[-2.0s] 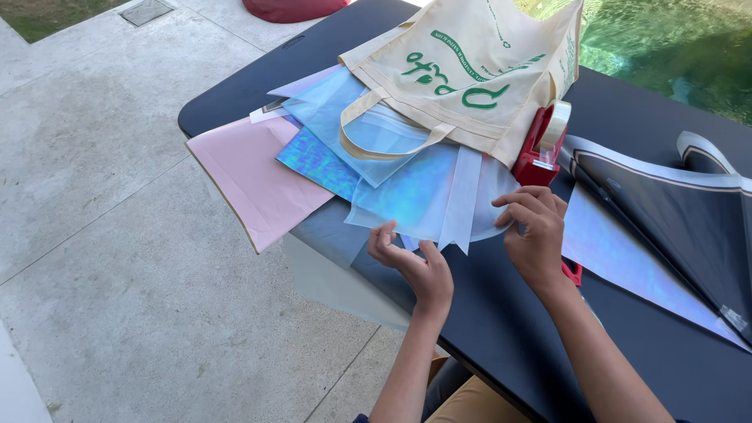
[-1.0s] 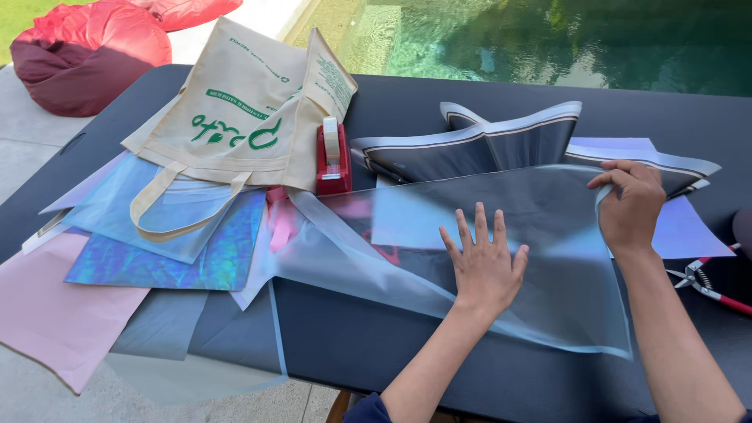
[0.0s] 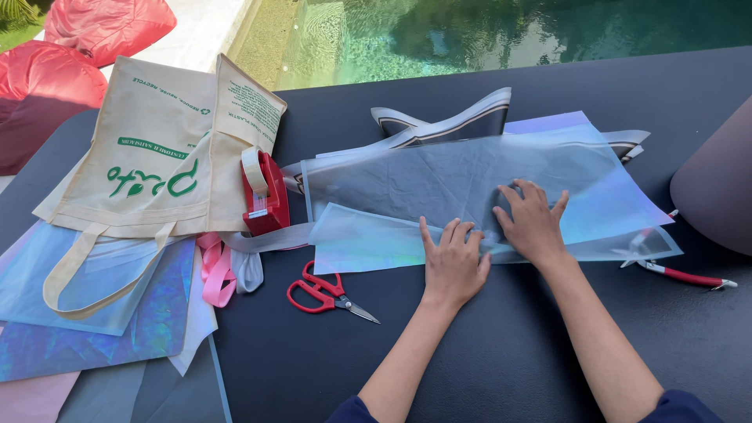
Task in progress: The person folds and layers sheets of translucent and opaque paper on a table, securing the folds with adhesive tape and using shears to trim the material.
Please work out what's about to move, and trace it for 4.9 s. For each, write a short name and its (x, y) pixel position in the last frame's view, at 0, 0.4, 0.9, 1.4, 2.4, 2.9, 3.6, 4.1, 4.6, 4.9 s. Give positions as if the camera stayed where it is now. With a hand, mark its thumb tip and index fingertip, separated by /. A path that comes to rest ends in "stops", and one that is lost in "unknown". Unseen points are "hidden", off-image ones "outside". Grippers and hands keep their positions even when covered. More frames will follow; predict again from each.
translucent light blue wrapping sheet: (482, 194) (445, 170) (480, 172) (480, 173) (471, 165) (449, 165) (445, 158) (448, 168) (457, 167) (450, 165)
left hand: (488, 254)/(480, 237) (448, 225)/(449, 224) (416, 236)/(426, 228) (425, 244)/(433, 233) (421, 222)/(433, 222) (449, 238)/(456, 222) (437, 219)/(438, 218) (439, 222)/(435, 215) (416, 218)/(416, 205) (407, 219)/(394, 216)
right hand: (497, 211)/(499, 192) (467, 234)/(467, 210) (517, 222)/(497, 211) (523, 223)/(509, 215) (562, 215)/(538, 221) (519, 198)/(507, 211) (487, 215)/(470, 193) (468, 212)/(468, 197) (466, 215)/(468, 201) (461, 211)/(463, 199)

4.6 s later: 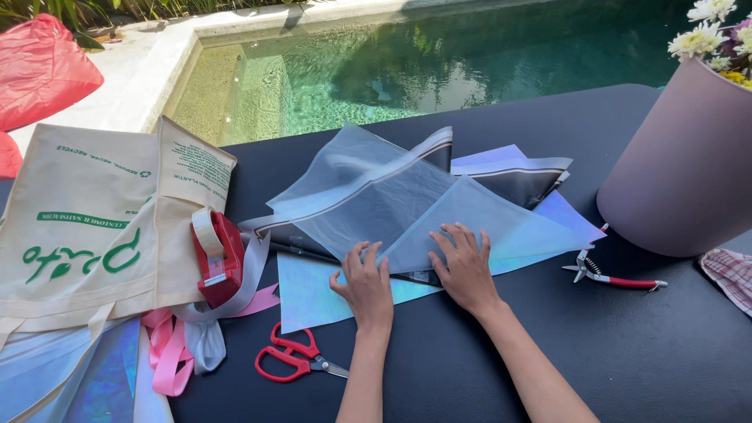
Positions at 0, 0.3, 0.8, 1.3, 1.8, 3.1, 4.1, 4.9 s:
translucent light blue wrapping sheet: (417, 206) (410, 204) (410, 208) (412, 204) (425, 209) (425, 223) (460, 236) (464, 234)
left hand: (385, 259)/(383, 247) (376, 261)/(362, 260) (369, 264)/(361, 260) (366, 263)/(359, 256) (377, 257)/(375, 245) (374, 261)/(364, 239) (415, 261)/(402, 228) (401, 269)/(389, 236)
right hand: (432, 251)/(432, 236) (427, 248)/(427, 235) (512, 230)/(516, 216) (524, 237)/(523, 226) (512, 248)/(513, 244) (465, 252)/(466, 241) (467, 290)/(461, 266) (441, 291)/(439, 266)

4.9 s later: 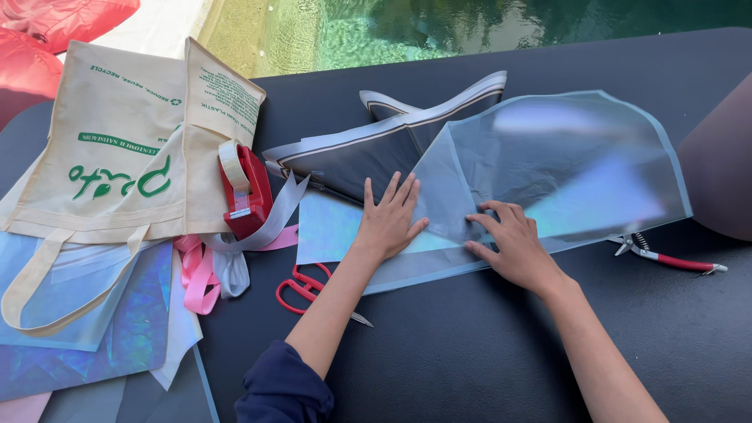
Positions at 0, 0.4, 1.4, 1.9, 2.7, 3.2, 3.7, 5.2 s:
translucent light blue wrapping sheet: (499, 188) (490, 181) (450, 192) (454, 197) (474, 209) (486, 202) (486, 206) (454, 203)
left hand: (427, 218)/(418, 183) (420, 210)/(417, 183) (382, 232)/(396, 212) (383, 233)/(397, 213) (437, 212)/(446, 185) (434, 214)/(443, 189) (435, 211)/(444, 188) (444, 209)/(440, 181)
right hand: (466, 244)/(468, 219) (447, 214)/(450, 191) (451, 205)/(454, 183) (455, 205)/(455, 183) (458, 208)/(463, 180) (574, 179)/(606, 156) (598, 185)/(650, 161) (470, 222)/(478, 207)

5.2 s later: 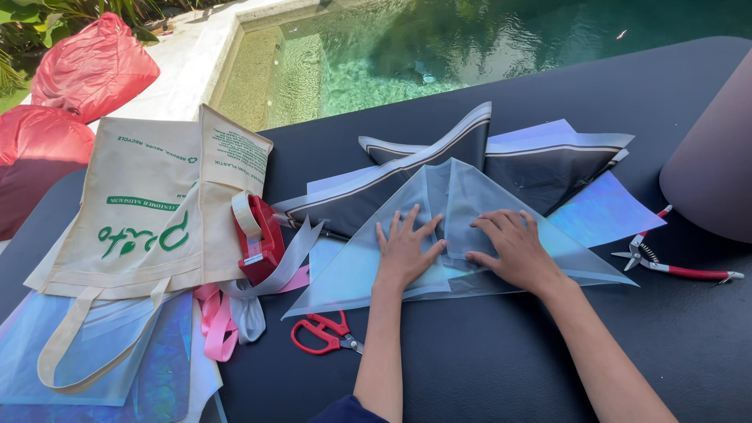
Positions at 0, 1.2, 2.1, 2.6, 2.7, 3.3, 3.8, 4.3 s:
left hand: (443, 242)/(436, 214) (453, 258)/(461, 207) (443, 208)/(440, 194) (445, 237)/(438, 215) (447, 241)/(441, 221) (441, 258)/(428, 227) (448, 263)/(435, 231) (454, 265)/(437, 229)
right hand: (470, 252)/(476, 237) (508, 208)/(497, 212) (478, 237)/(473, 240) (468, 254)/(470, 221) (465, 259)/(462, 218) (462, 250)/(470, 216) (468, 256)/(467, 224) (470, 258)/(467, 224)

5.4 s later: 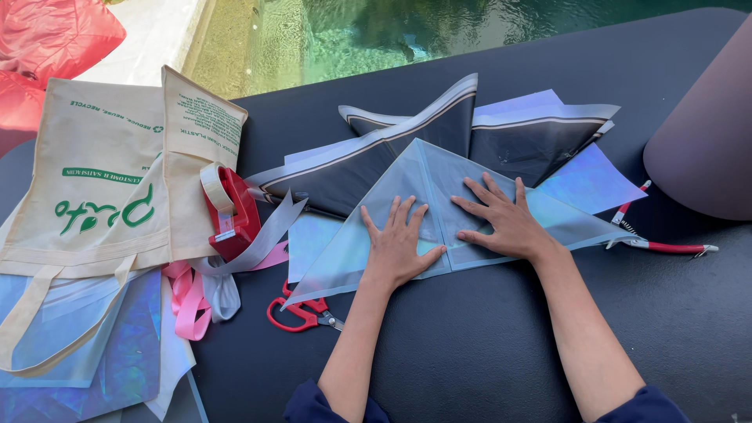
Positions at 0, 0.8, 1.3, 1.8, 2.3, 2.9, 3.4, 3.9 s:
translucent light blue wrapping sheet: (438, 215) (439, 214) (438, 217) (410, 220) (376, 223) (347, 226) (358, 220) (356, 221)
left hand: (444, 246)/(427, 208) (450, 245)/(443, 216) (447, 247)/(441, 215) (418, 251)/(412, 220) (386, 248)/(377, 221) (354, 253)/(341, 230) (373, 249)/(358, 218) (370, 244)/(359, 217)

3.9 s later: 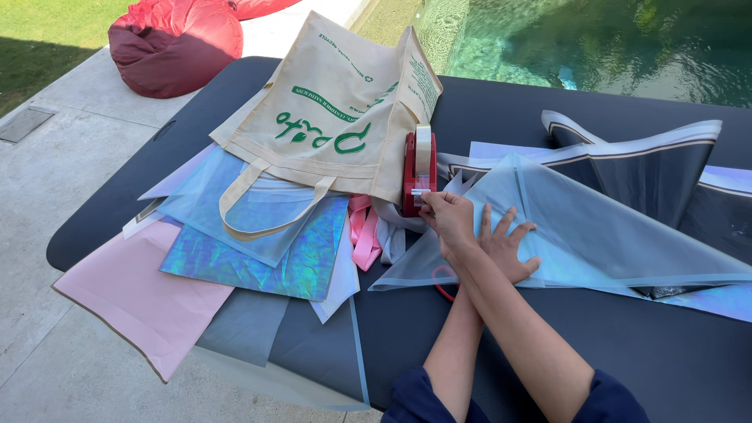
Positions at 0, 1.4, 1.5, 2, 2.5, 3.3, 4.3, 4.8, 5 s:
translucent light blue wrapping sheet: (531, 230) (547, 230) (563, 233) (654, 256) (649, 257) (650, 257) (661, 256) (660, 256) (654, 256)
piece of clear adhesive tape: (421, 194) hidden hidden hidden hidden hidden (656, 286) (644, 304) (639, 304)
left hand: (538, 258)/(533, 228) (557, 260)/(552, 228) (566, 265)/(566, 231) (659, 286)/(660, 254) (652, 285)/(634, 236) (646, 270)/(636, 238) (647, 276)/(648, 245) unknown
right hand: (424, 192)/(422, 198) (612, 211)/(629, 175) (627, 215)/(648, 178) (728, 251)/outside (665, 254)/(683, 210) (666, 254)/(685, 208) (665, 289)/(660, 282) (656, 308)/(649, 301) (653, 310)/(645, 305)

